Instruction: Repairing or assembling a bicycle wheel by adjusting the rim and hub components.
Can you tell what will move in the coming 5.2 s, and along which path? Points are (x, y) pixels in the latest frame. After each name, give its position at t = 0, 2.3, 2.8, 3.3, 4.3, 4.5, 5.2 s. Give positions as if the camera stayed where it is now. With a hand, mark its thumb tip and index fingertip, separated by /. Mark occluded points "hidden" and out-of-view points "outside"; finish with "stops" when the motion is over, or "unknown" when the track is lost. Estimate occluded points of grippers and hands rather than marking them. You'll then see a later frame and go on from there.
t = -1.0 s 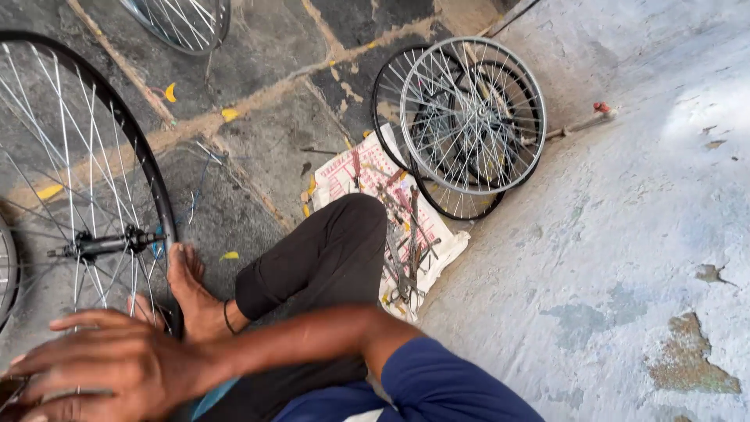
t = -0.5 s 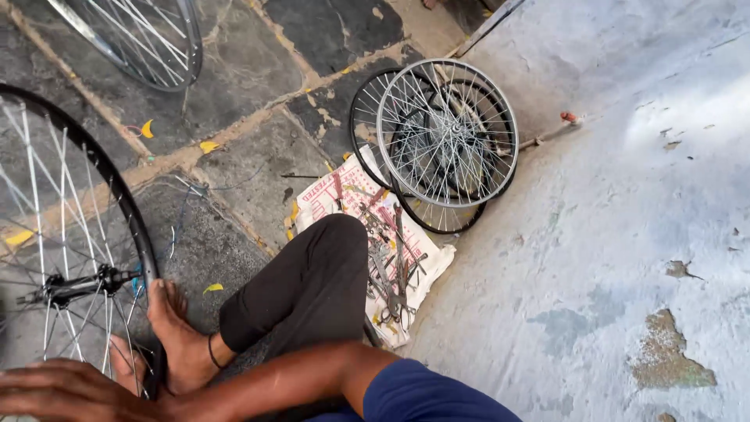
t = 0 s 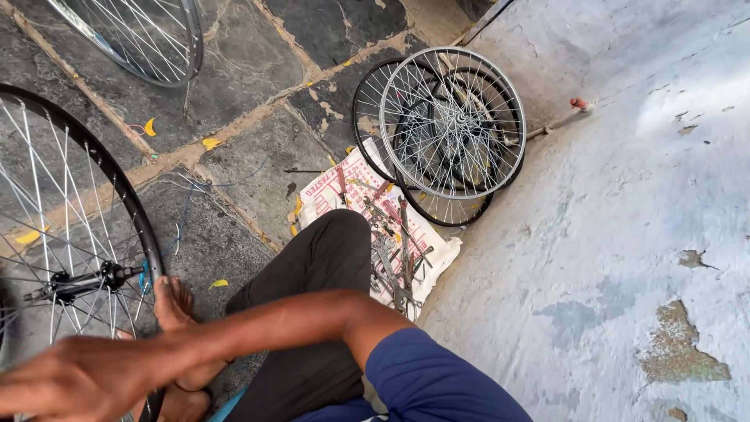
black-rimmed bicycle wheel: hidden (72, 272) (60, 275) (30, 283) (47, 277) (56, 271) (58, 263)
round metal spoke wrench: hidden (15, 377) hidden hidden outside outside outside
right hand: outside (11, 412)/(6, 400) unknown

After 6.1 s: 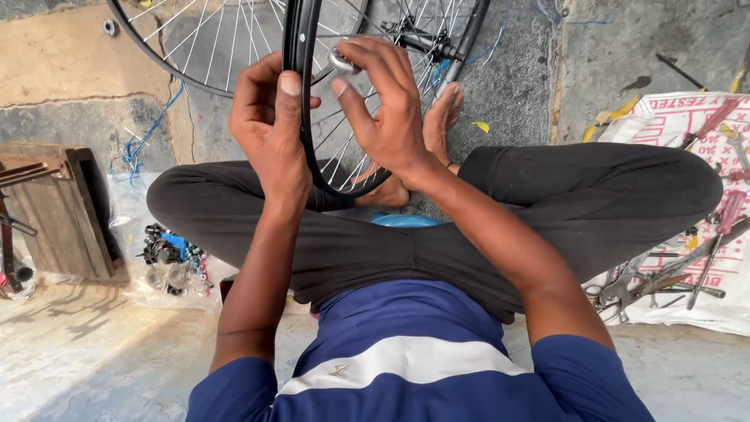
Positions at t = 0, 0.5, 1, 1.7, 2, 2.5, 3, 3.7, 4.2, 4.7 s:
black-rimmed bicycle wheel: (420, 41) (430, 43) (428, 40) (423, 48) (415, 45) (410, 54) (414, 43) stops
round metal spoke wrench: (345, 61) (329, 86) (369, 63) (324, 90) (319, 88) (342, 89) (327, 85) (321, 73) (319, 66) (327, 87)
left hand: (293, 73)/(302, 65) (297, 78)/(303, 81) (303, 74)/(299, 115) (284, 75)/(293, 98) (288, 73)/(296, 81) (297, 78)/(304, 80) (289, 73)/(297, 66) (278, 52)/(303, 58) (291, 66)/(309, 78) (290, 70)/(304, 99)
right hand: (345, 75)/(357, 39) (328, 100)/(323, 88) (364, 80)/(382, 51) (328, 104)/(319, 89) (330, 114)/(332, 91) (335, 92)/(339, 68) (322, 85)/(325, 69) (321, 72)/(323, 55) (325, 88)/(329, 35) (325, 102)/(330, 81)

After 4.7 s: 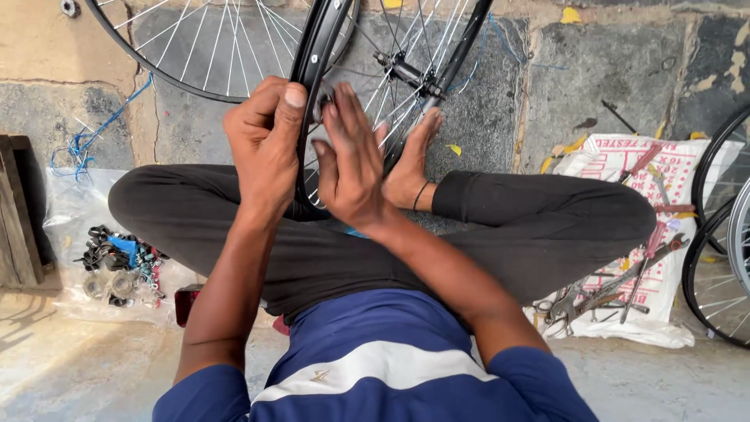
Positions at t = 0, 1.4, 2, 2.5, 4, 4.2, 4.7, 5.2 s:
black-rimmed bicycle wheel: (408, 74) (417, 76) (421, 76) (422, 87) (379, 74) (370, 81) (379, 80) (370, 80)
round metal spoke wrench: (326, 105) (336, 107) (325, 114) (332, 122) hidden hidden (359, 115) (339, 103)
left hand: (295, 87)/(301, 115) (303, 81)/(311, 103) (300, 105)/(298, 117) (307, 116)/(316, 105) (311, 97)/(314, 106) (306, 99)/(308, 95) (324, 109)/(324, 113) (296, 66)/(310, 79)
right hand: (322, 119)/(330, 101) (323, 124)/(338, 104) (336, 145)/(323, 102) (321, 128)/(336, 113) (331, 123)/(336, 106) (316, 127)/(322, 119) (336, 130)/(341, 108) (342, 131)/(352, 115)

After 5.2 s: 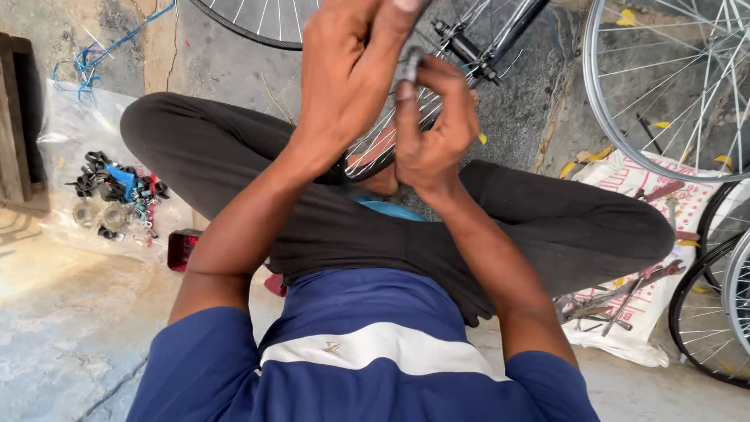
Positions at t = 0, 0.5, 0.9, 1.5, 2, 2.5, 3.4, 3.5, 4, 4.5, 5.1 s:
black-rimmed bicycle wheel: (463, 49) (499, 55) (521, 48) (511, 56) (503, 45) (496, 45) (486, 65) (488, 51) (501, 60) (491, 67) (480, 64)
round metal spoke wrench: (410, 68) (400, 101) (396, 93) (390, 98) (381, 88) (381, 81) (391, 97) (397, 82) (393, 74) (383, 93) (409, 55)
left hand: (389, 16)/(391, 35) (387, 88)/(373, 102) (384, 66)/(374, 80) (369, 90)/(365, 87) (335, 105)/(342, 108) (362, 57)/(335, 93) (363, 75)/(362, 95) (372, 79)/(370, 100) (363, 72)/(361, 95) (363, 76)/(354, 90) (353, 69)/(331, 111)
right hand: (407, 100)/(421, 84) (415, 114)/(415, 68) (397, 110)/(401, 90) (389, 106)/(418, 87) (378, 102)/(399, 48) (370, 111)/(383, 58) (392, 110)/(410, 89) (406, 94)/(429, 60) (385, 107)/(398, 91) (367, 108)/(373, 77) (401, 82)/(419, 54)

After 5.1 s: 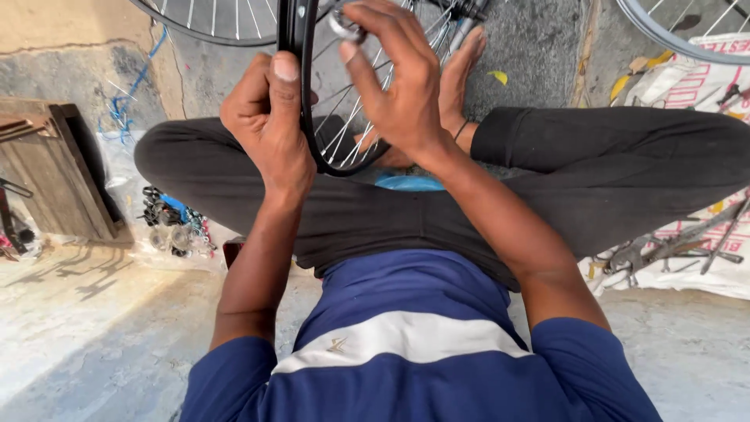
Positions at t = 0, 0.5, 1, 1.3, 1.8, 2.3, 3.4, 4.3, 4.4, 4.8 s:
black-rimmed bicycle wheel: (431, 7) (437, 8) (439, 4) (442, 8) (445, 15) (431, 18) (429, 5) stops
round metal spoke wrench: (347, 26) (310, 57) (306, 62) (309, 61) (328, 57) (315, 56) (364, 40) (360, 54) (349, 56) (352, 55)
left hand: (288, 61)/(291, 110) (270, 58)/(278, 46) (271, 57)/(291, 53) (275, 58)/(291, 53) (296, 65)/(310, 57) (294, 49)/(311, 70) (277, 5)/(294, 57) (310, 45)/(317, 35) (313, 45)/(317, 35) (310, 48)/(325, 37)
right hand: (349, 58)/(357, 20) (307, 70)/(301, 24) (316, 72)/(325, 54) (322, 73)/(328, 55) (322, 76)/(333, 58) (330, 69)/(331, 43) (347, 58)/(364, 25) (341, 76)/(352, 53) (341, 65)/(352, 25) (341, 69)/(347, 42)

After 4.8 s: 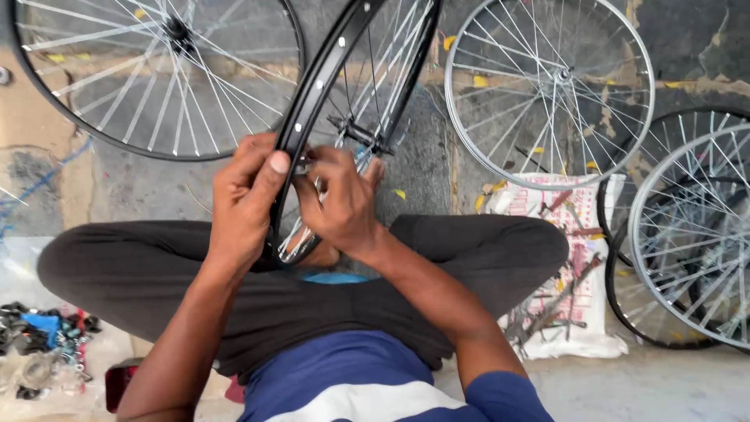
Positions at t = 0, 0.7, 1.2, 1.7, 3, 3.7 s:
black-rimmed bicycle wheel: (361, 135) (359, 123) (356, 135) (352, 128) (379, 133) (365, 137)
round metal spoke wrench: (304, 163) (310, 151) (303, 167) hidden (293, 175) (290, 187)
left hand: (277, 157)/(286, 150) (294, 153)/(300, 162) (283, 153)/(287, 165) (264, 151)/(267, 159) (259, 171)/(263, 177) (265, 183)/(264, 190)
right hand: (293, 172)/(301, 155) (331, 159)/(336, 148) (309, 177)/(318, 158) (286, 175)/(288, 168) (283, 196)/(294, 181) (287, 210)/(283, 176)

